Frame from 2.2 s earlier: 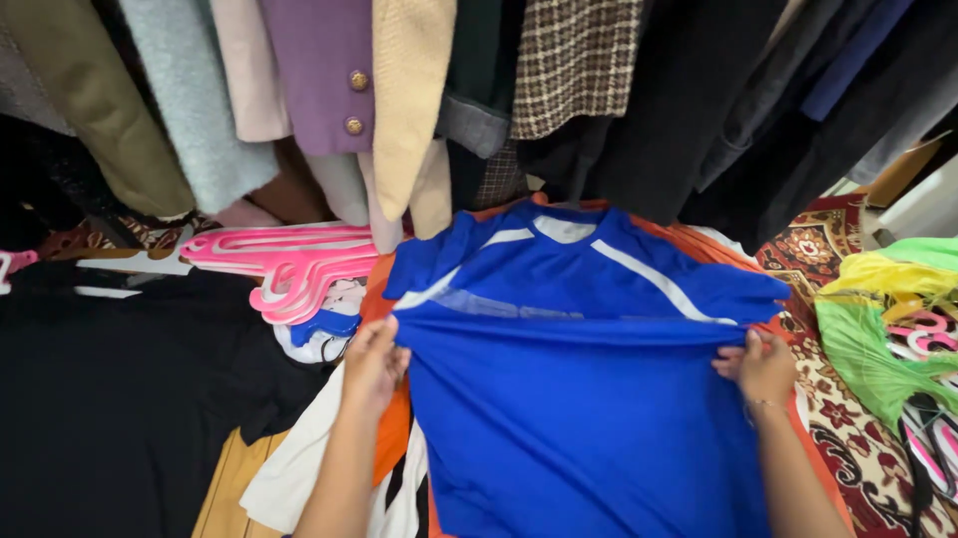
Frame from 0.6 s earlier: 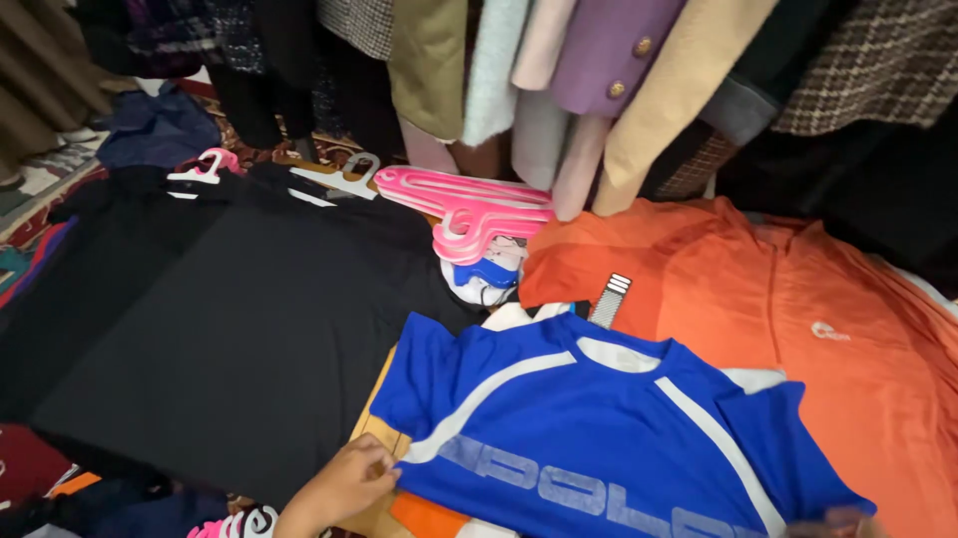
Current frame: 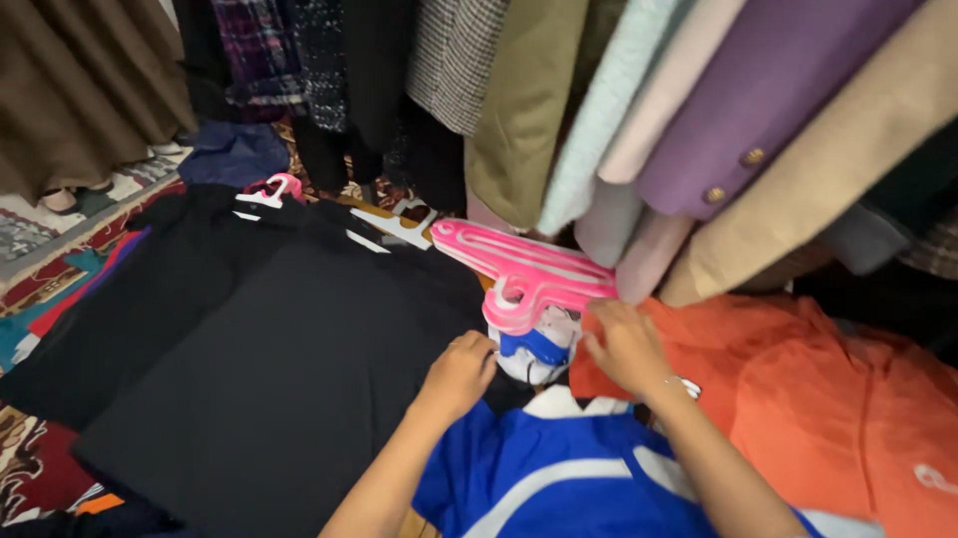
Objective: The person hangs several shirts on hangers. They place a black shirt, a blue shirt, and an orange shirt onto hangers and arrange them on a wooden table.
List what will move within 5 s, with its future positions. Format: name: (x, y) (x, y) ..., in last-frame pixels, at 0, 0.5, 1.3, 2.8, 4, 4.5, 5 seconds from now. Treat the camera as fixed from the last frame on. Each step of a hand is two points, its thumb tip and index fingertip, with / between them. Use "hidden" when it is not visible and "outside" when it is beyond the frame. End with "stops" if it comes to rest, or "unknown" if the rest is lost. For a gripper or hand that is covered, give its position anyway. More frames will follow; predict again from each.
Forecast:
blue shirt with white stripes: (576, 493) (576, 493) (576, 493) outside outside outside outside
pink plastic hanger: (531, 266) (533, 271) (475, 314) (869, 498) (688, 458) (685, 454) (679, 443)
left hand: (494, 360)/(495, 352) (496, 325)/(505, 313) (437, 313)/(441, 296) (622, 412)/(629, 414) (648, 411)/(667, 395) (660, 419)/(675, 407) (623, 441)/(598, 425)
right hand: (591, 336)/(587, 307) (578, 302)/(570, 286) (515, 311)/(515, 307) (899, 508)/(913, 490) (700, 465)/(706, 450) (687, 457)/(694, 442) (689, 448)/(708, 436)

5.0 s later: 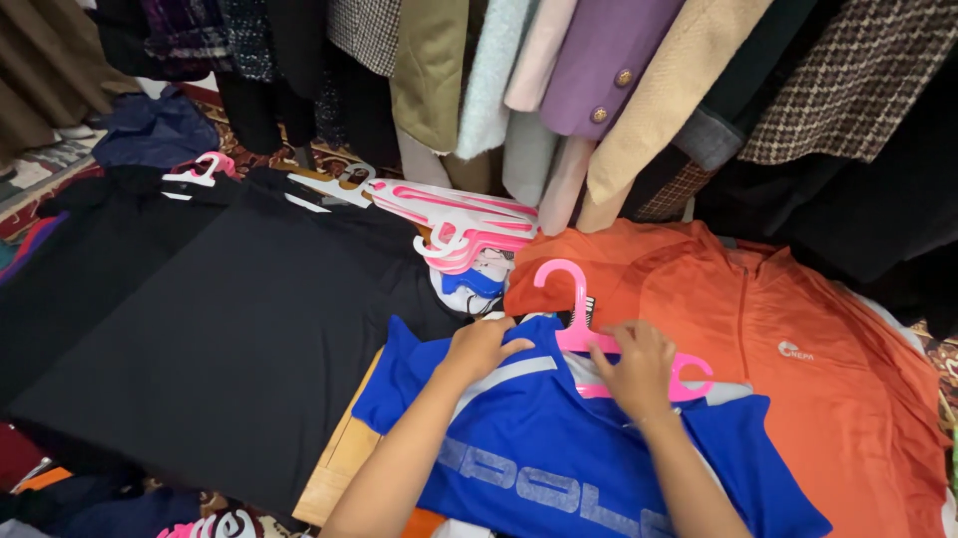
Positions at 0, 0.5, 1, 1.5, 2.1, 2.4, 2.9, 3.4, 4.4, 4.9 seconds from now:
blue shirt with white stripes: (576, 466) (577, 466) (574, 457) (571, 451) (577, 452) (579, 454) (572, 448) (581, 455) (415, 397) (259, 315)
pink plastic hanger: (581, 339) (576, 330) (583, 338) (597, 345) (621, 346) (611, 339) (612, 341) (614, 343) (414, 269) (296, 192)
left hand: (534, 341)/(517, 335) (528, 337)/(511, 320) (529, 340)/(515, 321) (544, 337)/(522, 331) (534, 329)/(513, 327) (626, 437)/(654, 378) outside (619, 484)/(637, 464) (234, 434)/(242, 431) (82, 340)/(49, 336)
right hand: (591, 344)/(604, 333) (564, 386)/(573, 397) (677, 414)/(684, 408) (655, 364)/(666, 377) (640, 344)/(645, 350) (634, 312)/(640, 316) (650, 288)/(665, 293) (665, 362)/(670, 354) (493, 284)/(497, 274) (361, 234)/(365, 230)

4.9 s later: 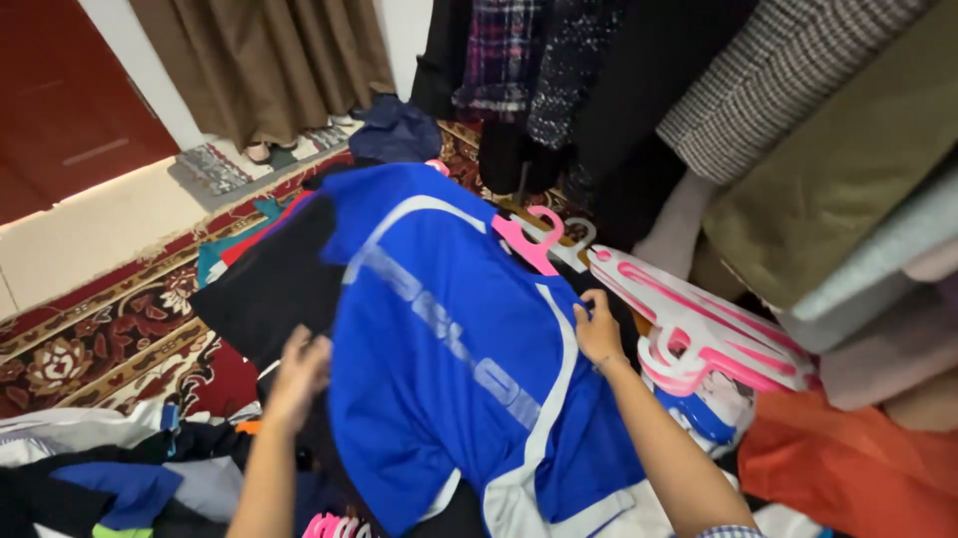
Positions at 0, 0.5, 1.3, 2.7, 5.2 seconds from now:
blue shirt with white stripes: (457, 359) (473, 347) (475, 334) (444, 360) (429, 351)
pink plastic hanger: (527, 247) (540, 248) (559, 246) stops
left hand: (324, 345)/(301, 326) (367, 370)/(357, 338) (356, 371)/(355, 340) (273, 323)/(255, 317) (584, 302)/(575, 275)
right hand: (577, 308)/(581, 303) (585, 293)/(586, 289) (592, 296)/(601, 288) (545, 487)/(542, 479) (743, 486)/(736, 476)

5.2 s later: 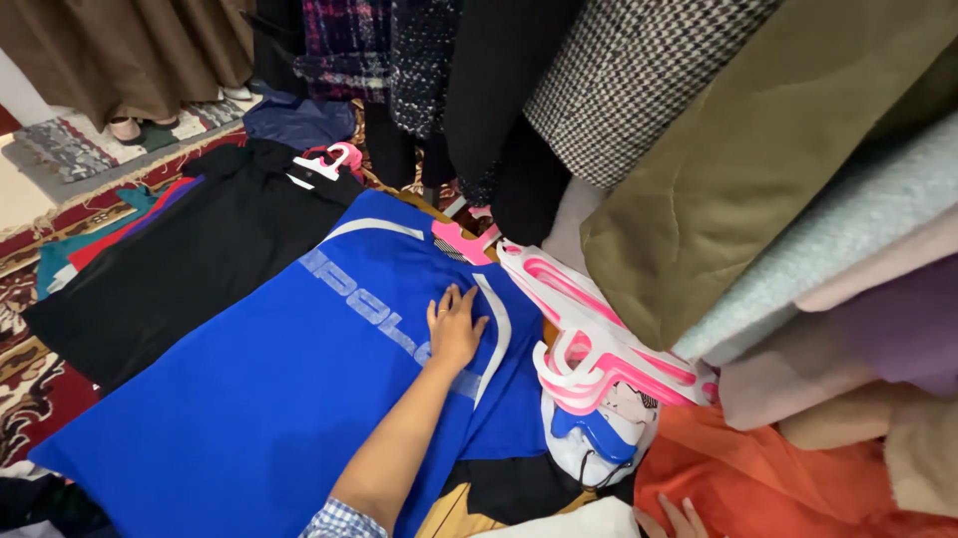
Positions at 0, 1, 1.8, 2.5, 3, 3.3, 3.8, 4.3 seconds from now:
blue shirt with white stripes: (307, 381) (331, 381) stops
orange zip-neck shirt: (778, 486) (778, 486) (778, 486) (778, 486) (778, 486) (778, 486) (778, 486) outside
left hand: (484, 318)/(474, 287) outside/(391, 503) outside/(436, 501) (523, 440)/(538, 432) (518, 463)/(500, 421) outside outside outside
right hand: (644, 520)/(638, 510) (551, 437)/(553, 431) (539, 535)/(553, 487) outside outside outside outside outside

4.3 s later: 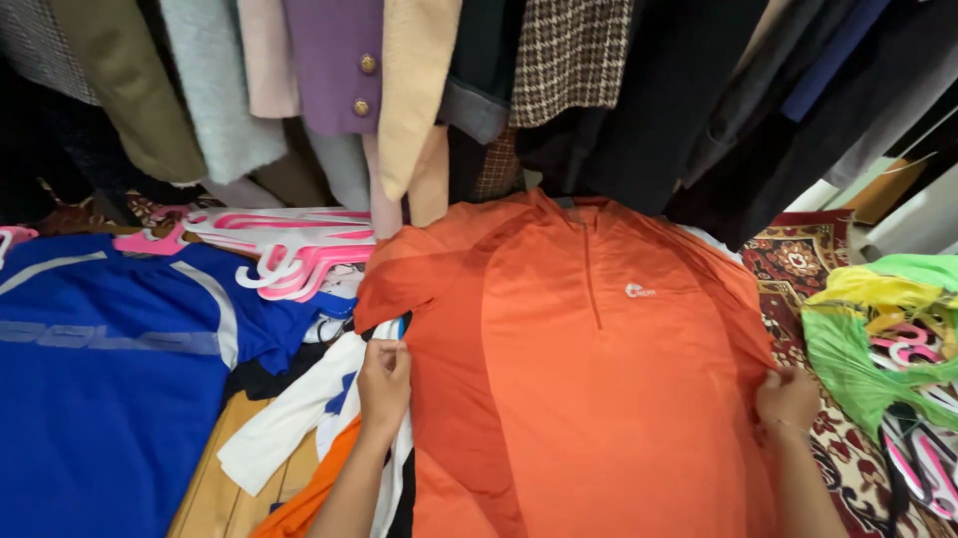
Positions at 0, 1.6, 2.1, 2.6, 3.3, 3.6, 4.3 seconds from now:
orange zip-neck shirt: (591, 381) (484, 288) (506, 395) (496, 427) (496, 427) (493, 417) (492, 419)
left hand: (400, 350)/(401, 348) (219, 252)/(218, 242) (238, 460)/(254, 449) (259, 475)/(237, 450) (481, 356)/(494, 345) (475, 355)/(493, 341) (506, 338)/(496, 349)
right hand: (774, 372)/(776, 371) (754, 275)/(754, 274) unknown

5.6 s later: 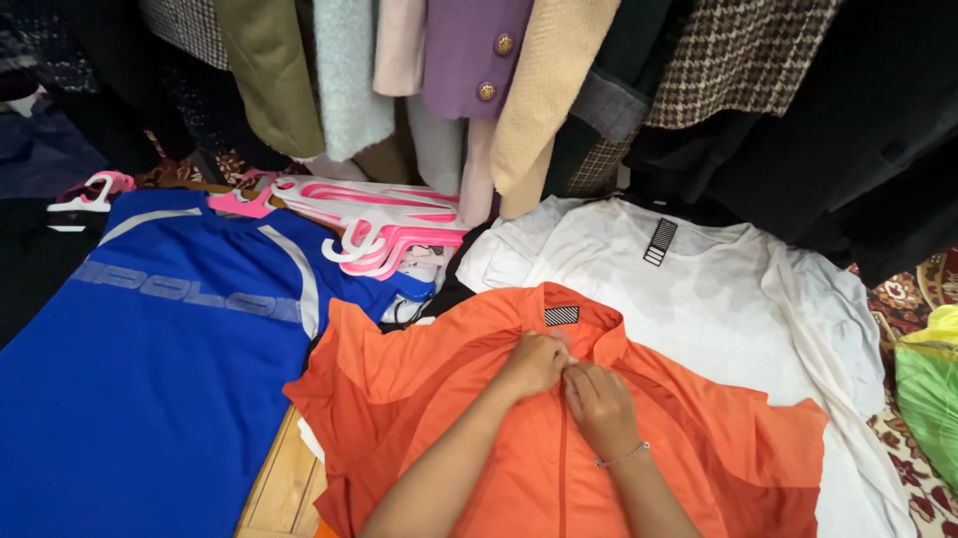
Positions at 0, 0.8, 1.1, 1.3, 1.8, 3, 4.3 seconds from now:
white plastic hanger: (371, 211) (371, 211) (371, 211) (371, 211) (371, 211) (299, 228) (719, 400)
left hand: (564, 352)/(563, 373) (574, 353)/(565, 356) (576, 354)/(568, 350) (570, 365)/(571, 340) (386, 335)/(375, 306) (274, 277)/(273, 274) (552, 337)/(551, 325)
right hand: (570, 377)/(569, 371) (568, 523)/(571, 533) outside (550, 534)/(557, 514) (425, 349)/(420, 329) (382, 237)/(367, 229) (771, 437)/(780, 427)

